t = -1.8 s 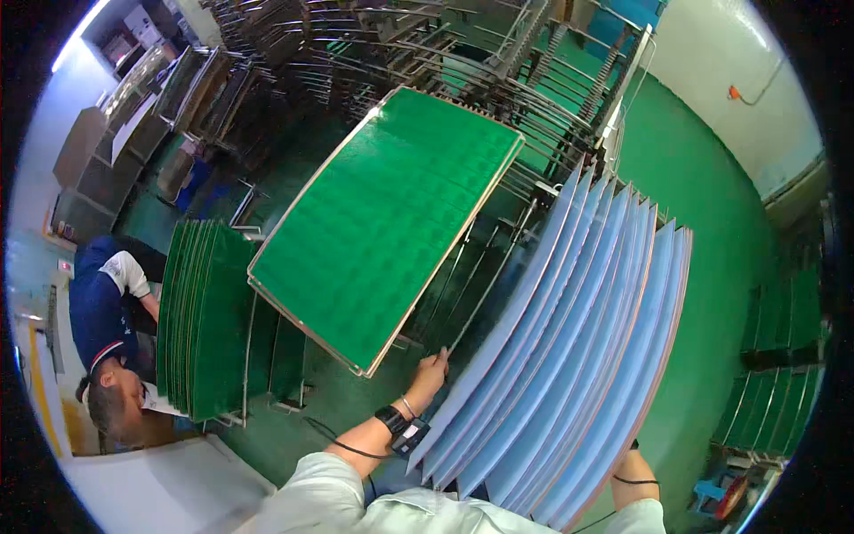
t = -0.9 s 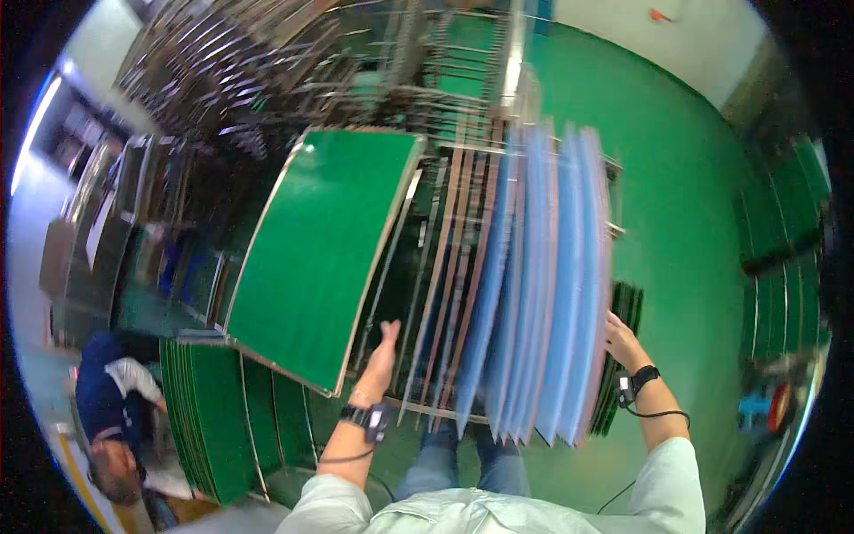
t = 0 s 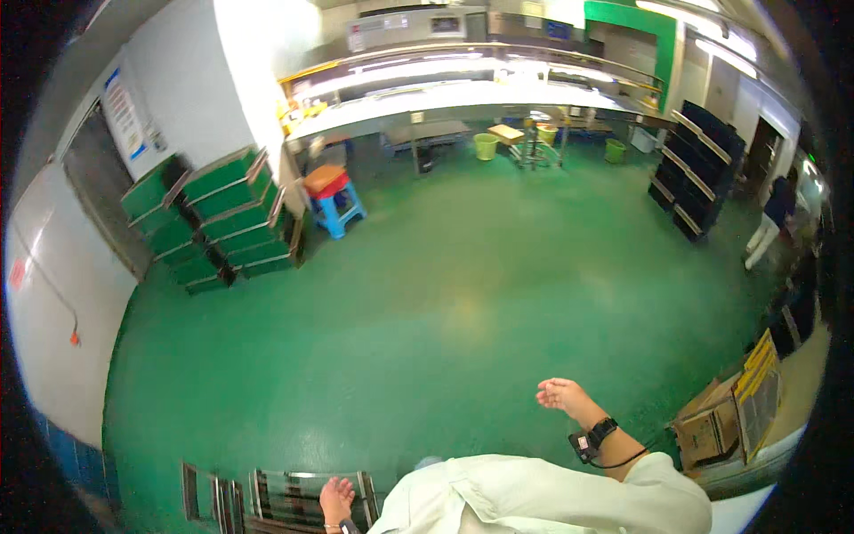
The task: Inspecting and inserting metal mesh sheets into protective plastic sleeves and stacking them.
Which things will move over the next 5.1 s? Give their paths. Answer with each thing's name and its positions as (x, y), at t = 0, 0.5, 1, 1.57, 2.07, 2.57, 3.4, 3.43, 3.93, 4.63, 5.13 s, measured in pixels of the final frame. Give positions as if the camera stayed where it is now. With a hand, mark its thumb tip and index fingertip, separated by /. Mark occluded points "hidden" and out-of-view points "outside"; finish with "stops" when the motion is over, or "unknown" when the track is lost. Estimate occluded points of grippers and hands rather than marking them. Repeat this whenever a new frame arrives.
left hand: (328, 481)/(335, 479) (403, 270)/(405, 273) (520, 214)/(515, 220) (504, 149)/(501, 152) (521, 117)/(516, 114) (527, 116)/(522, 109) (511, 93)/(511, 94) (510, 92)/(509, 93) (500, 81)/(499, 82) (497, 77)/(496, 80) (495, 76)/(494, 78)
right hand: (547, 385)/(541, 388) (592, 355)/(591, 358) (617, 278)/(616, 281) (592, 175)/(591, 177) (569, 133)/(568, 135) (531, 119)/(530, 121) (514, 91)/(514, 91) (513, 90)/(512, 89) (502, 80)/(502, 80) stops

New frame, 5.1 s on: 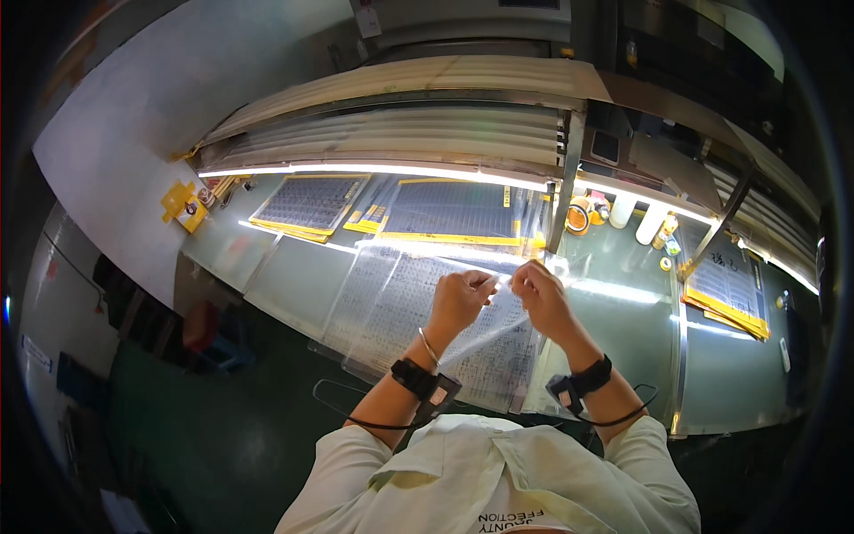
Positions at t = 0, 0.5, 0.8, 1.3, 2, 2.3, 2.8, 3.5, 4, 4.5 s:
clear printed film sheet: (447, 327) (444, 321) (440, 324) (427, 301) (349, 185) (274, 202) (430, 306) (462, 309) (454, 338) (479, 387)
left hand: (489, 278)/(487, 278) (506, 290)/(507, 293) (487, 288)/(490, 294) (336, 215)/(342, 224) (129, 126)/(141, 115) (120, 293)/(124, 282) (331, 271)/(286, 223) (444, 285)/(437, 284) (445, 358)/(442, 351) (531, 455)/(529, 452)
right hand: (513, 287)/(518, 285) (510, 273)/(514, 273) (584, 238)/(583, 243) (731, 289)/(730, 296) (542, 291)/(527, 298) (501, 256)/(494, 257) (409, 224)/(402, 221) (459, 294)/(470, 281) (467, 384)/(476, 376) (533, 453)/(557, 451)

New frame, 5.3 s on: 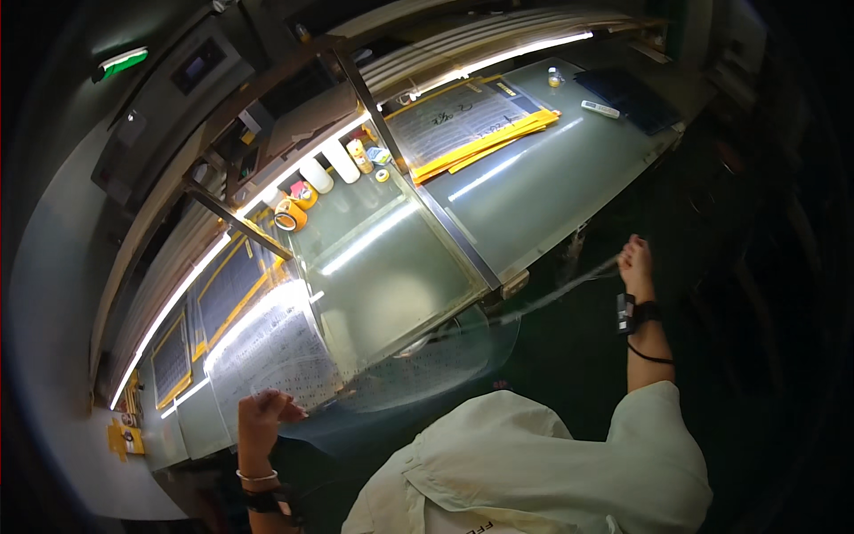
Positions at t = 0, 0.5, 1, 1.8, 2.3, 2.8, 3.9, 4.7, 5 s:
clear printed film sheet: (360, 374) (263, 398) (173, 395) (287, 378) hidden hidden hidden hidden hidden
clear printed film sheet: hidden hidden hidden (274, 370) (265, 371) (251, 374) (247, 375) (266, 359) (246, 351)
left hand: (281, 394)/(289, 401) (141, 428)/(142, 426) unknown
right hand: (630, 235)/(631, 239) (643, 215)/(629, 217) (565, 251)/(567, 251) (365, 360)/(370, 350) (309, 359)/(309, 350) (242, 349)/(233, 344) (227, 336)/(224, 330) (392, 151)/(399, 156) (612, 179)/(609, 184)

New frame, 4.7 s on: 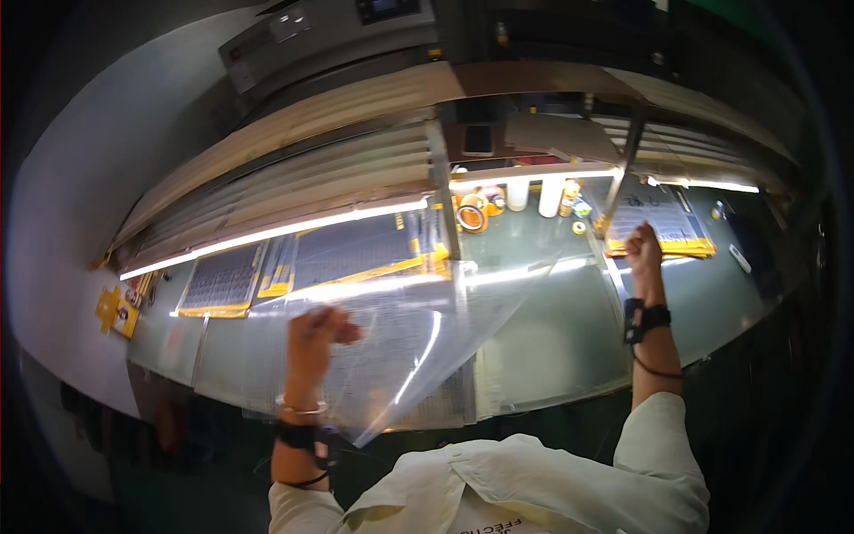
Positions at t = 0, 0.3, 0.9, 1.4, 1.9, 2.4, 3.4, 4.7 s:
clear printed film sheet: (394, 354) (370, 334) (356, 206) (245, 298) (347, 377) (377, 380) (377, 396) (540, 380)
left hand: (341, 316)/(350, 321) (282, 292)/(291, 300) (58, 272)/(54, 223) unknown
right hand: (640, 225)/(644, 234) (744, 327)/(742, 331) (719, 380)/(715, 378) (685, 305)/(690, 297) (476, 157)/(478, 137) (519, 234)/(522, 224) (500, 297)/(501, 295) (658, 289)/(665, 289)

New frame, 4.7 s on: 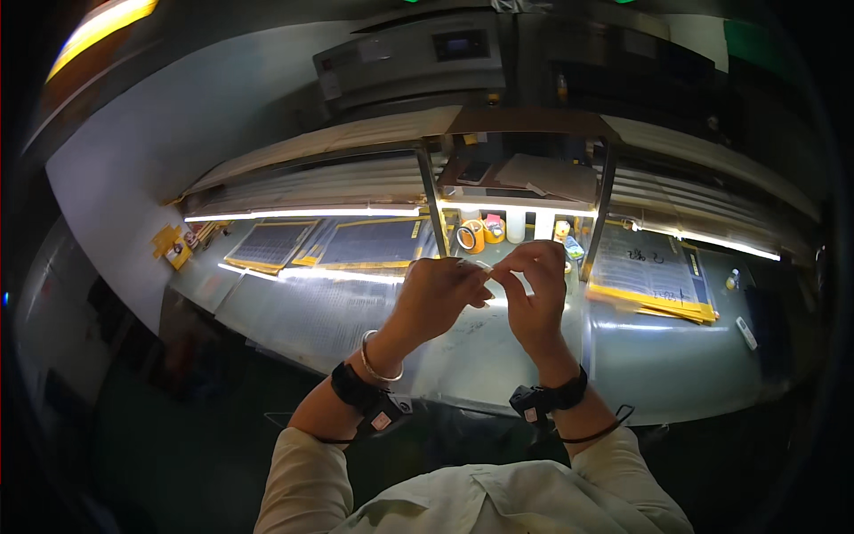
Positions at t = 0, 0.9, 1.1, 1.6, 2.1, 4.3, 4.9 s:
clear printed film sheet: (447, 360) (475, 406) (481, 409) (487, 407) (421, 428) (318, 328) (313, 318)
left hand: (483, 288)/(484, 287) (510, 345)/(512, 355) (499, 350)/(504, 361) (399, 355)/(405, 368) (328, 418)/(336, 432) (244, 360)/(249, 359) (281, 335)/(274, 340)
right hand: (503, 274)/(507, 274) (520, 321)/(530, 318) (593, 290)/(588, 293) (721, 359)/(720, 363) (678, 417)/(681, 408) (417, 309)/(418, 312) (351, 324)/(355, 323)

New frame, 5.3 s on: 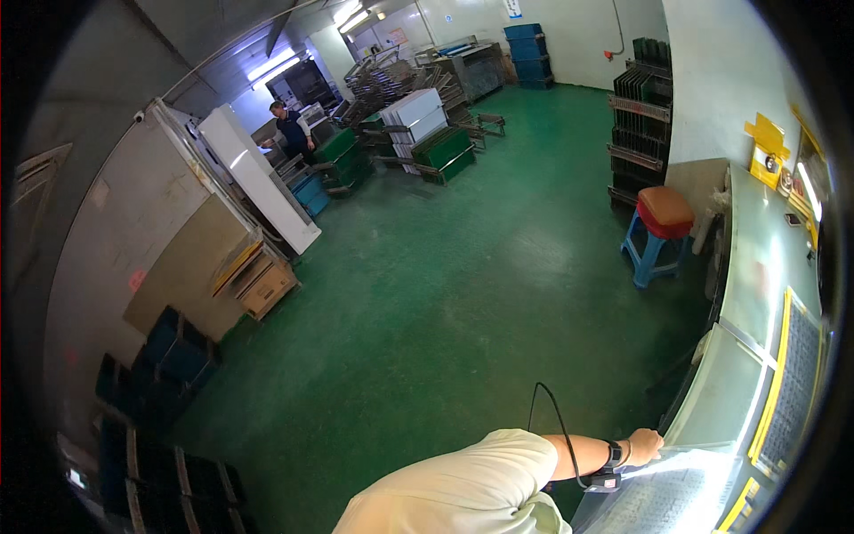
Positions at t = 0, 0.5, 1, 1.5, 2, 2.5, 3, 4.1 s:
clear printed film sheet: (660, 497) outside outside outside outside outside outside hidden
left hand: (655, 459)/(650, 452) (635, 478)/(645, 448) (623, 464)/(629, 441) (607, 467)/(608, 451) (641, 473)/(640, 461) (647, 496)/(640, 483) (647, 492)/(645, 490) outside
right hand: (624, 510)/(625, 512) outside outside outside outside outside outside unknown

